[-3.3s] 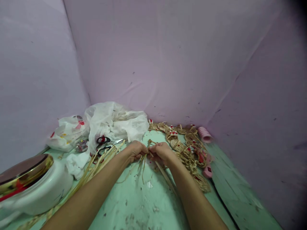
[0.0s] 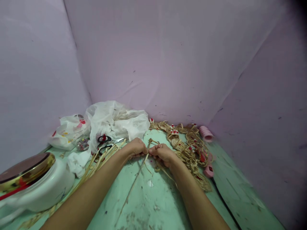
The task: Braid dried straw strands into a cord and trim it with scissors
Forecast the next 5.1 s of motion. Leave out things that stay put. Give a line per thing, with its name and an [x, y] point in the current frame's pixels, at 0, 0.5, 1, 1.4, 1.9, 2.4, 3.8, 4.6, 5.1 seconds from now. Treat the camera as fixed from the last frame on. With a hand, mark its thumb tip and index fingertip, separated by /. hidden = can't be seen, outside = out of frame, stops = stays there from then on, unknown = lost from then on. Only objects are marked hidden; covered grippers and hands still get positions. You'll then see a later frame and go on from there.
left hand: [147, 154]/[144, 153] [128, 150]/[128, 152] [117, 150]/[114, 149] [106, 151]/[106, 151] [103, 153]/[102, 154] [142, 152]/[142, 154] [148, 154]/[147, 155] [149, 155]/[147, 154] [149, 152]/[146, 153]

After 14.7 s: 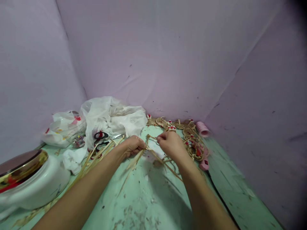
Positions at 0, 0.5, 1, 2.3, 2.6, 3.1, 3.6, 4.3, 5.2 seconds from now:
left hand: [145, 148]/[141, 146] [146, 150]/[144, 150] [147, 151]/[144, 151] [142, 150]/[142, 153] [144, 149]/[142, 153] [146, 152]/[145, 154] [146, 146]/[144, 148] [147, 152]/[144, 153] [148, 149]/[147, 150]
right hand: [155, 143]/[154, 146] [149, 150]/[149, 151] [150, 151]/[151, 154] [148, 150]/[149, 150] [148, 150]/[148, 151] [149, 150]/[150, 151] [149, 149]/[151, 150] [149, 152]/[148, 153] [150, 149]/[150, 150]

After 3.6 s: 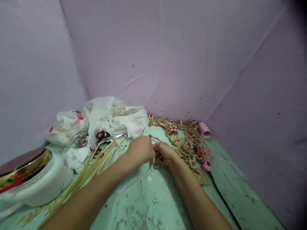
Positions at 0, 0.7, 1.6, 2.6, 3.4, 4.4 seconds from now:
braided straw cord with loose ends: [154, 151] [149, 150] [151, 148] [149, 151] stops
left hand: [148, 146]/[146, 148] [149, 152]/[146, 153] [150, 149]/[149, 151] [150, 150]/[145, 149] [146, 152]/[146, 156] [143, 151]/[138, 154]

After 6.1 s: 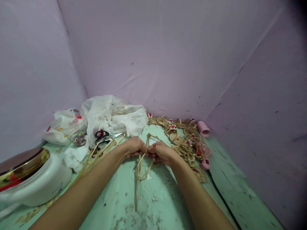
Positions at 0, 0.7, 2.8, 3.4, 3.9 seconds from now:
braided straw cord with loose ends: [147, 151] [148, 143] hidden hidden [146, 153]
dried straw strand: hidden hidden [98, 168] [94, 166] [171, 158]
right hand: [148, 152]/[148, 153] [150, 155]/[151, 153] [104, 153]/[106, 156] [96, 147]/[99, 147] [160, 141]/[161, 145]

